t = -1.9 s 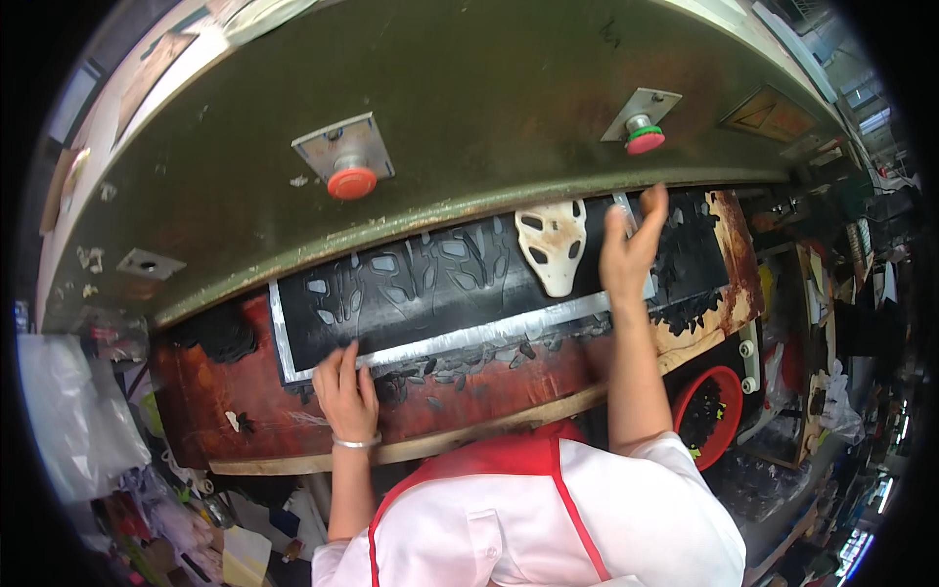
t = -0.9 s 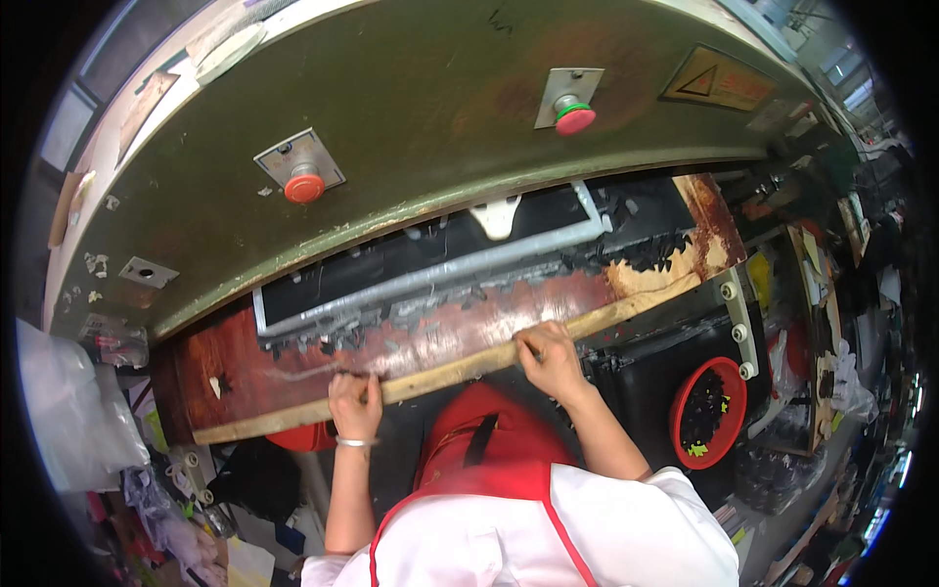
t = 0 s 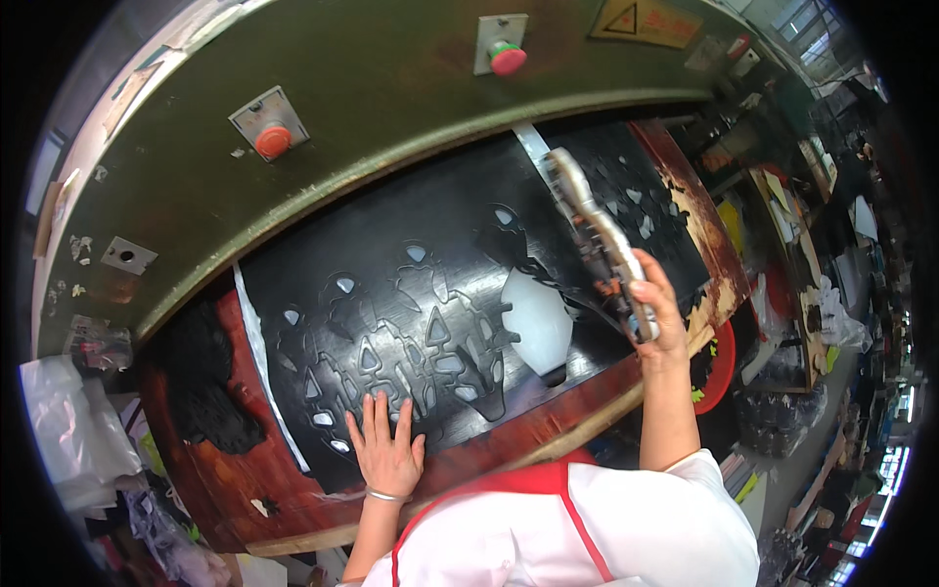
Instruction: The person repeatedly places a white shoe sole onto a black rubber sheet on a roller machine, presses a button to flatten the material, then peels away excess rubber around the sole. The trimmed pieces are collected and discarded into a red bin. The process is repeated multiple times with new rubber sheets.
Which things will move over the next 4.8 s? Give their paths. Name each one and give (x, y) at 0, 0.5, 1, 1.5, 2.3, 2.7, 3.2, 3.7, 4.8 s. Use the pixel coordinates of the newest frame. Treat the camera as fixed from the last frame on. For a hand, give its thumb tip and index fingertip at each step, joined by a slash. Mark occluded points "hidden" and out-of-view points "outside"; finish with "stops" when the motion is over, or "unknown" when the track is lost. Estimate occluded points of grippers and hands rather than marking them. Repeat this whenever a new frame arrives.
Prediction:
white sole-shaped cutting die: (599, 235) (693, 306) stops
large black rubber sheet: (411, 301) (411, 301) (411, 301) (411, 301) (415, 300) (415, 298) (423, 306) (422, 311) (434, 304)
black rubber cutout: (550, 271) (526, 324) (526, 338) (356, 95) hidden hidden hidden hidden hidden
black rubber cutout: (448, 338) (448, 338) (448, 338) (448, 338) (464, 359) (462, 358) (210, 176) hidden hidden
black rubber cutout: (374, 364) (374, 364) (374, 364) (374, 364) (374, 364) (374, 364) (374, 364) (374, 364) (127, 375)
left hand: (419, 437)/(408, 403) (528, 426)/(552, 400) (532, 343)/(536, 342) (257, 84)/(293, 82) (497, 409)/(509, 390) (460, 384)/(469, 373) (135, 165)/(156, 153) (450, 457)/(449, 441) (48, 257)/(68, 246)
right hand: (626, 286)/(629, 250) (668, 355)/(699, 328) (567, 379)/(559, 385) (551, 358)/(542, 370) (544, 395)/(539, 402) (475, 414)/(486, 410) (499, 398)/(498, 404) (482, 450)/(479, 448) (435, 457)/(437, 448)

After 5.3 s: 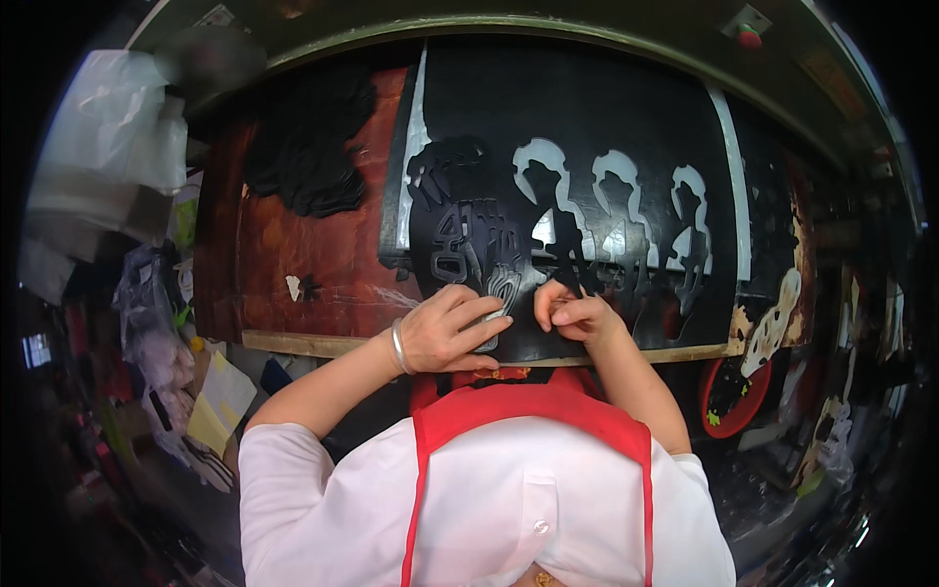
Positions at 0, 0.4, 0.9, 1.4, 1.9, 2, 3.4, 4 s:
large black rubber sheet: (572, 198) (564, 201) (567, 203) (567, 195) (567, 197) (570, 194) (576, 187) (582, 156)
black rubber cutout: (462, 235) (475, 232) (464, 231) (455, 203) (461, 208) (453, 194) hidden hidden
left hand: (487, 355)/(504, 317) (485, 332)/(529, 300) (489, 339)/(515, 318) (418, 214)/(439, 208) (428, 191)/(447, 190) (391, 166)/(412, 165) (433, 270)/(420, 245) (378, 190)/(371, 186)
right hand: (560, 319)/(548, 327) (595, 308)/(578, 321) (559, 329)/(558, 328) (502, 308)/(518, 307) (542, 269)/(537, 286) (548, 273)/(544, 287) (730, 298)/(736, 301) (719, 303)/(728, 301)

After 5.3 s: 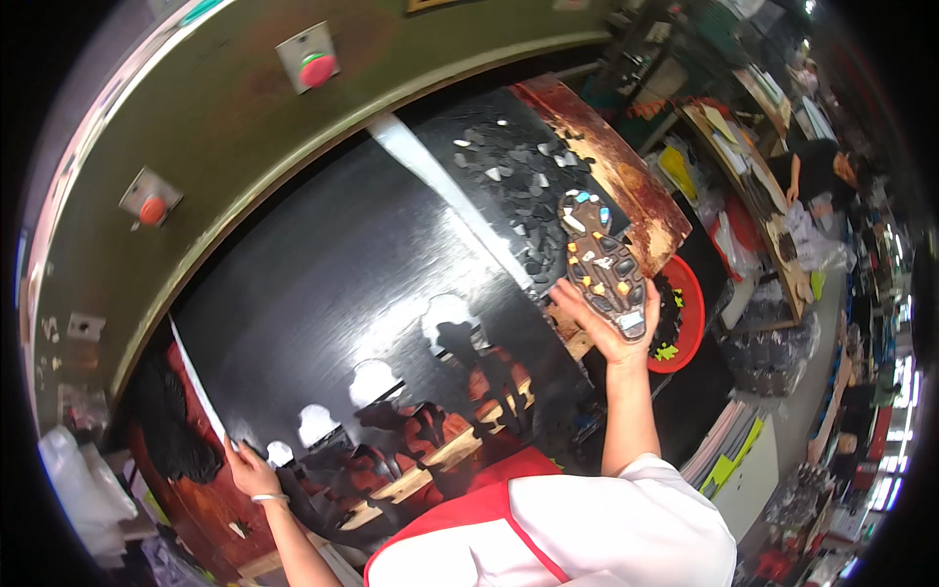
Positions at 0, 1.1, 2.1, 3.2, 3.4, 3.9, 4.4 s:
white sole-shaped cutting die: (602, 261) (202, 353) (244, 358) (274, 423) (296, 438) (317, 383) (296, 332)
large black rubber sheet: (367, 323) (266, 330) (346, 356) (367, 395) stops
reddish wooden sliding board: (411, 330) (411, 330) (351, 381) (361, 427) stops
left hand: (238, 442)/(223, 434) (245, 424)/(221, 417) (254, 461)/(254, 472) (344, 484)/(334, 486) (299, 533)/(294, 524) (320, 507)/(285, 500) (270, 467)/(241, 455)
right hand: (654, 282)/(596, 260) (263, 411)/(235, 380) (521, 194)/(542, 182) (332, 411)/(323, 383) (349, 503)/(303, 455) (361, 495)/(323, 398) (325, 410)/(286, 332)

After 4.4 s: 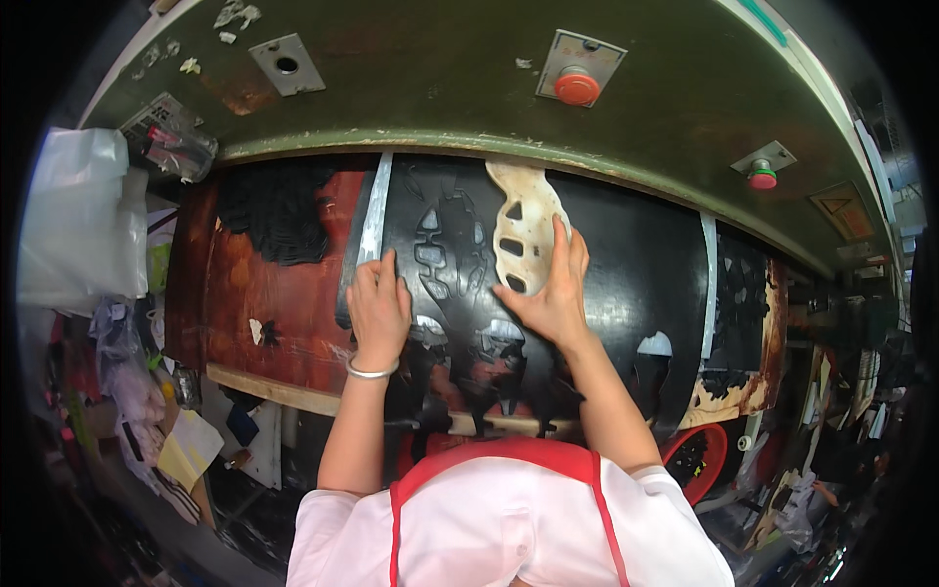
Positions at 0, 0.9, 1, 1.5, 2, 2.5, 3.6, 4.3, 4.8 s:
white sole-shaped cutting die: (527, 220) (522, 208) (521, 206) (518, 199) (513, 243) (514, 261) (582, 223) (574, 206) (568, 194)
large black rubber sheet: (536, 293) (543, 243) (548, 241) (540, 285) (540, 285) (540, 285) (540, 285) (527, 238) (550, 249)
reddish wooden sliding board: (506, 316) (524, 266) (524, 260) (518, 288) (511, 318) (511, 318) (511, 318) (522, 273) (535, 272)
left hand: (399, 283)/(390, 253) (384, 228)/(375, 233) (380, 230)/(373, 233) (359, 270)/(353, 268) (549, 326)/(539, 321) (402, 342)/(407, 333) (405, 268)/(399, 240) (378, 231)/(362, 230) (368, 269)/(367, 277)
right hand: (507, 288)/(561, 217) (718, 231)/(744, 234) (697, 263)/(700, 269) (710, 294)/(718, 289) (594, 313)/(614, 292) (496, 361)/(540, 291) (564, 272)/(619, 215) (701, 170)/(763, 185) (687, 295)/(689, 295)

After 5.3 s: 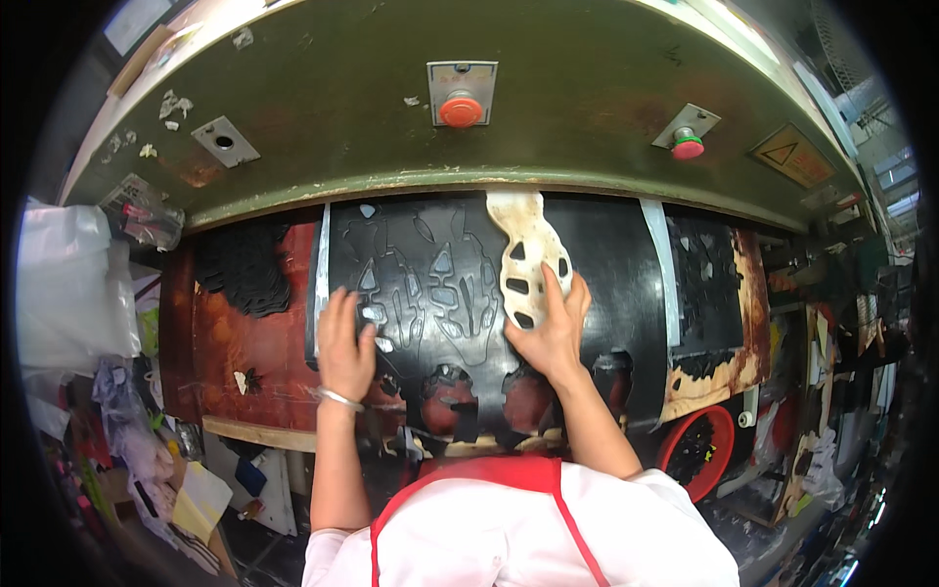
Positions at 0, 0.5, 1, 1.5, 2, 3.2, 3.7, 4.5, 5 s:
white sole-shaped cutting die: (531, 255) (665, 309) (605, 265) (590, 215) hidden (620, 350) (653, 353) (720, 389) (692, 382)
large black rubber sheet: (484, 308) (484, 308) (484, 308) (473, 283) (482, 283) (488, 324) stops
reddish wooden sliding board: (484, 330) (484, 330) (484, 330) (497, 313) (500, 284) (474, 322) stops
black rubber cutout: hidden hidden hidden hidden hidden hidden (637, 359) (586, 349) (597, 348)
left hand: (368, 328)/(353, 297) (375, 377)/(366, 342) (349, 370)/(343, 339) (345, 337)/(345, 343) (335, 276)/(334, 291) (351, 429)/(341, 416) (634, 440)/(658, 427) (579, 298)/(573, 311) (566, 336)/(565, 347)
right hand: (508, 319)/(545, 264) (638, 373)/(678, 355) (573, 327)/(616, 295) (668, 174)/(708, 173) (648, 188)/(706, 183) (606, 396)/(650, 354) (666, 395)/(658, 359) (712, 412)/(704, 394) (667, 415)/(697, 395)

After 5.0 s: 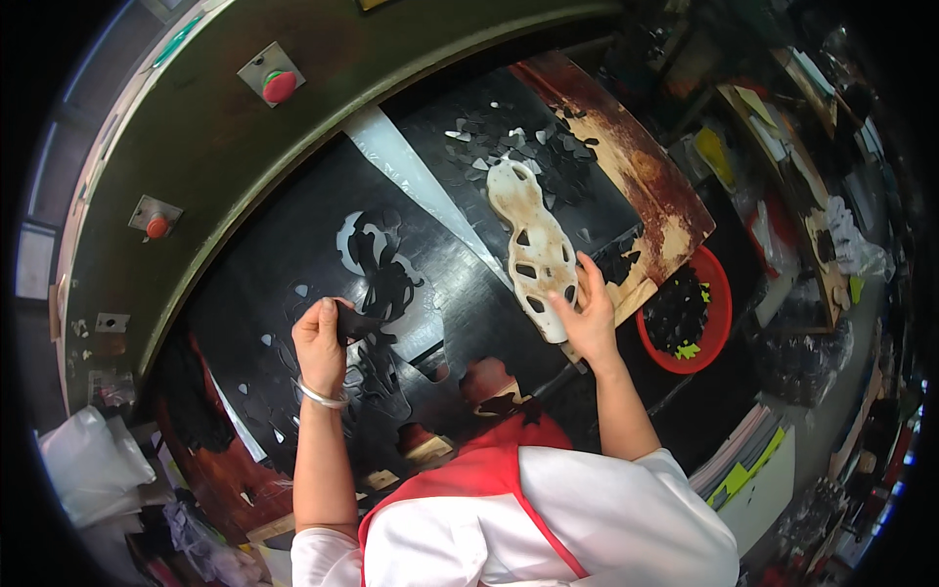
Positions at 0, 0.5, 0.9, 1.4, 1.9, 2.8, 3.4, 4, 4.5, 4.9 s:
large black rubber sheet: (374, 316) (374, 316) (374, 316) (359, 312) (356, 320) (358, 319) (352, 332) (354, 325) (358, 323) (342, 298)
black rubber cutout: (379, 286) (384, 301) (397, 309) (151, 245) hidden hidden hidden hidden hidden hidden
black rubber cutout: (346, 358) (346, 358) (346, 358) (346, 358) (349, 377) (125, 307) hidden hidden hidden hidden
black rubber cutout: (302, 402) (302, 402) (302, 402) (302, 402) (302, 402) (302, 402) (301, 408) (193, 351) (137, 387) hidden
left hand: (325, 298)/(346, 305) (330, 298)/(359, 306) (362, 307)/(387, 326) (136, 263)/(148, 247) (322, 377)/(339, 369) (57, 296)/(67, 288) (272, 408)/(283, 397) (137, 344)/(149, 338) (170, 425)/(162, 416) (334, 467)/(321, 454)
right hand: (549, 297)/(577, 253) (585, 287)/(589, 281) (408, 340)/(417, 356) (395, 374)/(407, 387) (394, 404)/(410, 393) (369, 407)/(380, 415) (355, 438)/(362, 427) (333, 421)/(338, 427) (325, 461)/(330, 459) (348, 428)/(349, 427)

